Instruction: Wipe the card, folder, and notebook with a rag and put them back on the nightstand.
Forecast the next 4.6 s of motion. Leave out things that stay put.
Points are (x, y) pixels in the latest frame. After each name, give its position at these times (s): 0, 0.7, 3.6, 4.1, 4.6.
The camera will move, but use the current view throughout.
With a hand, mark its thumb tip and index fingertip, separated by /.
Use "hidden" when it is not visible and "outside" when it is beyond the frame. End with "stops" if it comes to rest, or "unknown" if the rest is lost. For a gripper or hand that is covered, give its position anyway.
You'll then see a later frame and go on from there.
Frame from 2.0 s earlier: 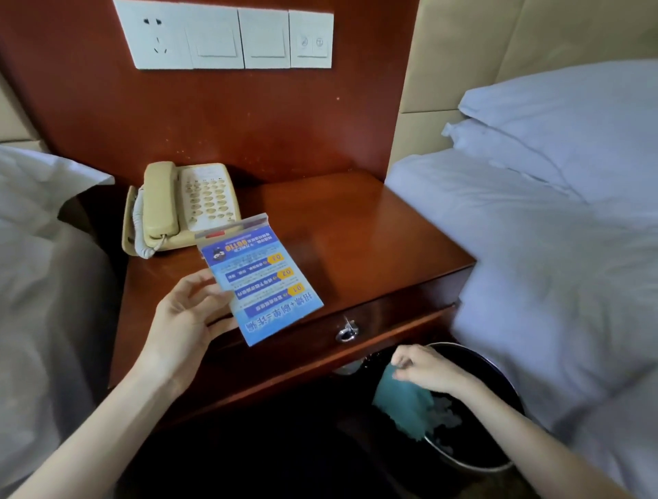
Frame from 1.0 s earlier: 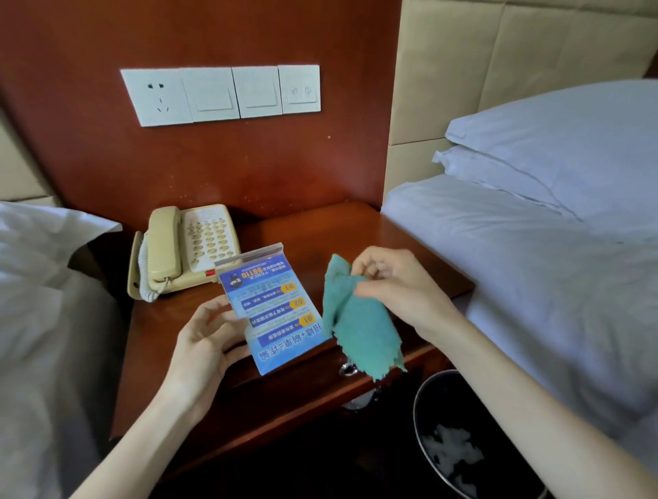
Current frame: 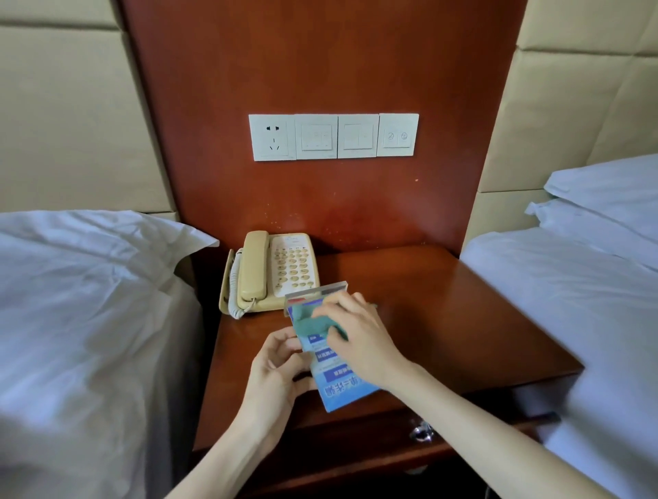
blue card in clear acrylic stand: (327, 353) (340, 311) hidden hidden (342, 364)
teal cleaning rag: (315, 322) (358, 254) (276, 285) (318, 291) (360, 299)
left hand: (311, 352)/(308, 332) (314, 335)/(306, 316) unknown
right hand: (329, 325)/(311, 316) (361, 257)/(346, 266) (286, 261)/(261, 254) (322, 299)/(313, 282) (356, 288)/(377, 301)

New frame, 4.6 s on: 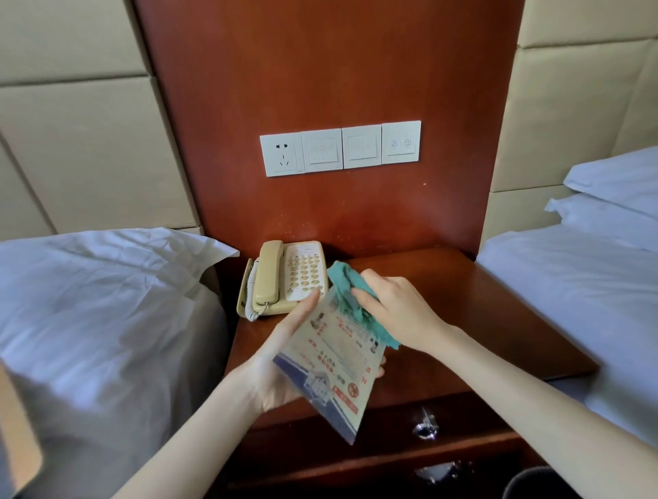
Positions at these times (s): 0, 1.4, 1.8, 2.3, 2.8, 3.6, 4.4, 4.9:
blue card in clear acrylic stand: (335, 358) (353, 242) (347, 236) stops
teal cleaning rag: (355, 298) (426, 294) (425, 294) (425, 293) (422, 295) (271, 315) (165, 371) (159, 360)
gray booklet with orange border and bow design: (14, 437) (14, 437) (14, 437) (14, 437) (14, 437) (14, 437) outside outside
left hand: (317, 286)/(351, 284) (334, 237)/(333, 239) (325, 232)/(327, 232) (333, 226)/(330, 231) (315, 240)/(318, 241) (127, 328)/(136, 312) outside outside
right hand: (351, 289)/(370, 300) (425, 270)/(438, 285) (424, 271)/(441, 283) (423, 271)/(440, 284) (421, 273)/(433, 286) (256, 285)/(271, 302) (142, 332)/(154, 355) (134, 323)/(141, 343)

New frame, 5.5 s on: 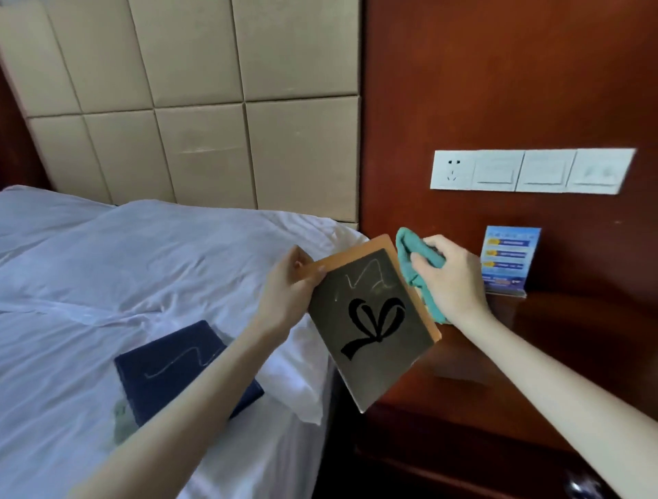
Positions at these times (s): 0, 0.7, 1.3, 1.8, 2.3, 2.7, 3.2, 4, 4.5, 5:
teal cleaning rag: (419, 270) (408, 297) (447, 278) (458, 295) (386, 360) (458, 302) (414, 348) (487, 305) (519, 291) (507, 308)
gray booklet with orange border and bow design: (374, 319) (424, 334) (438, 338) (425, 324) (409, 305) (411, 304) (401, 292) (434, 291) (442, 258) (431, 269)
left hand: (322, 264)/(310, 276) (371, 278)/(367, 293) (374, 281)/(370, 298) (361, 273)/(357, 291) (337, 272)/(335, 289) (344, 269)/(341, 287) (332, 267)/(331, 282) (408, 314)/(409, 321) (378, 302)/(372, 270) (386, 302)/(392, 291)
right hand: (415, 252)/(414, 251) (412, 308)/(407, 296) (451, 282)/(451, 274) (459, 296)/(458, 289) (403, 378)/(393, 364) (467, 308)/(463, 297) (428, 360)/(426, 353) (454, 278)/(451, 280) (502, 257)/(492, 237) (486, 274)/(483, 247)

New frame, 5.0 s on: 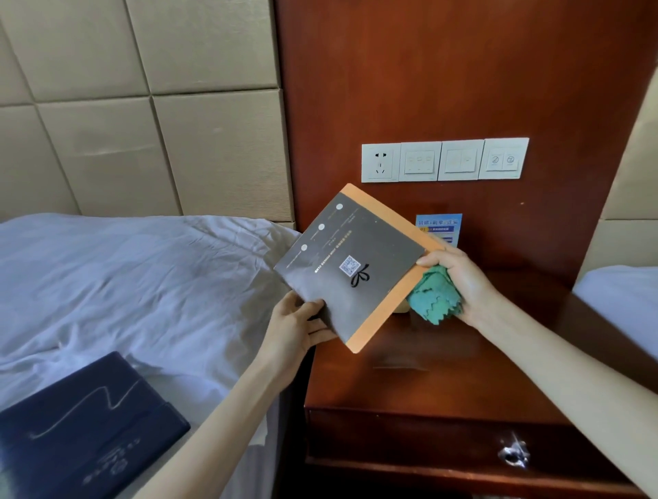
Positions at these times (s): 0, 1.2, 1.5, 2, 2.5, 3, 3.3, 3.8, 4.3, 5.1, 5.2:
teal cleaning rag: (434, 294) (411, 260) (347, 263) (405, 290) (362, 285) (373, 305) (350, 285) (353, 293) (404, 302) (503, 339) (509, 350)
gray booklet with orange border and bow design: (357, 265) (368, 288) (360, 295) (356, 293) (336, 272) (336, 292) (346, 293) (339, 260) (340, 265) (414, 293) (428, 285)
left hand: (322, 302)/(327, 290) (343, 301)/(346, 282) (339, 303)/(343, 280) (334, 303)/(336, 285) (318, 296)/(316, 268) (323, 296)/(325, 281) (329, 298)/(334, 284) (317, 292)/(325, 268) (317, 287)/(327, 262) (354, 294)/(369, 286) (364, 281)/(377, 275)
right hand: (414, 263)/(407, 237) (407, 244)/(394, 223) (343, 274)/(325, 249) (399, 275)/(386, 257) (374, 302)/(359, 288) (365, 299)/(354, 281) (347, 274)/(337, 255) (366, 311)/(354, 302) (398, 284)/(397, 271) (502, 316)/(475, 297) (489, 320)/(475, 279)

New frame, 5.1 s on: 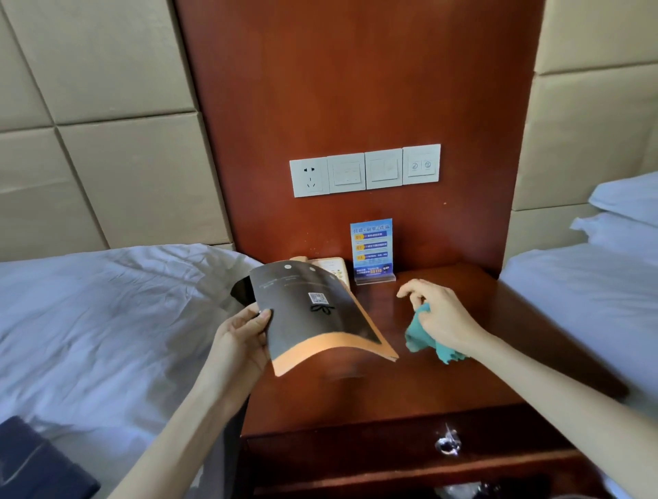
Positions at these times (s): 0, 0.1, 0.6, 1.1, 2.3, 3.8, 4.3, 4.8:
teal cleaning rag: (427, 335) (432, 345) (484, 319) (528, 321) (511, 290) (276, 332) (247, 357) (212, 378)
gray booklet with orange border and bow design: (316, 309) (326, 299) (426, 275) (455, 292) (457, 281) (449, 285) stops
dark navy folder: (33, 468) (33, 468) (33, 468) (33, 468) (33, 468) (33, 468) (33, 468) outside
left hand: (274, 314)/(289, 304) (282, 300)/(297, 292) (356, 280)/(380, 283) (398, 299)/(405, 298) (437, 299)/(424, 284) (269, 275)/(265, 275) (112, 356)/(115, 350) outside
right hand: (425, 313)/(399, 299) (414, 319)/(397, 281) (454, 281)/(463, 293) (492, 292)/(493, 293) (508, 266)/(506, 271) (285, 317)/(272, 305) (252, 328)/(240, 328) (212, 344)/(195, 349)

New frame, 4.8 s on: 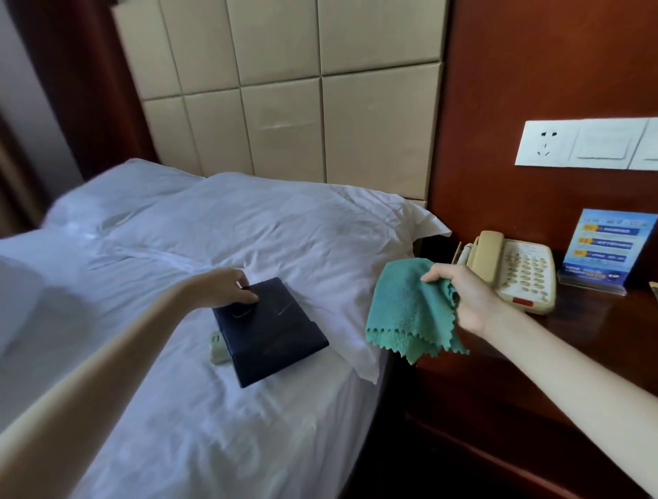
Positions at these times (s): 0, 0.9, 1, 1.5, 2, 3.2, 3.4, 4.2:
teal cleaning rag: (413, 309) (493, 256) (501, 266) (491, 284) (481, 280) (503, 293) (519, 300) (540, 309)
dark navy folder: (268, 329) (436, 329) (472, 328) (527, 269) (514, 268) (512, 286) (516, 288) (519, 301)
left hand: (254, 299)/(244, 296) (372, 256)/(374, 269) (398, 266)/(398, 278) (441, 284)/(452, 286) (441, 295)/(450, 285) (443, 298)/(454, 289) (448, 298)/(460, 288) (439, 301)/(459, 296)
right hand: (420, 281)/(406, 279) (500, 231)/(485, 229) (506, 240)/(490, 244) (506, 313)/(468, 287) (483, 312)/(453, 288) (513, 323)/(481, 302) (538, 327)/(508, 314) (574, 347)/(538, 327)

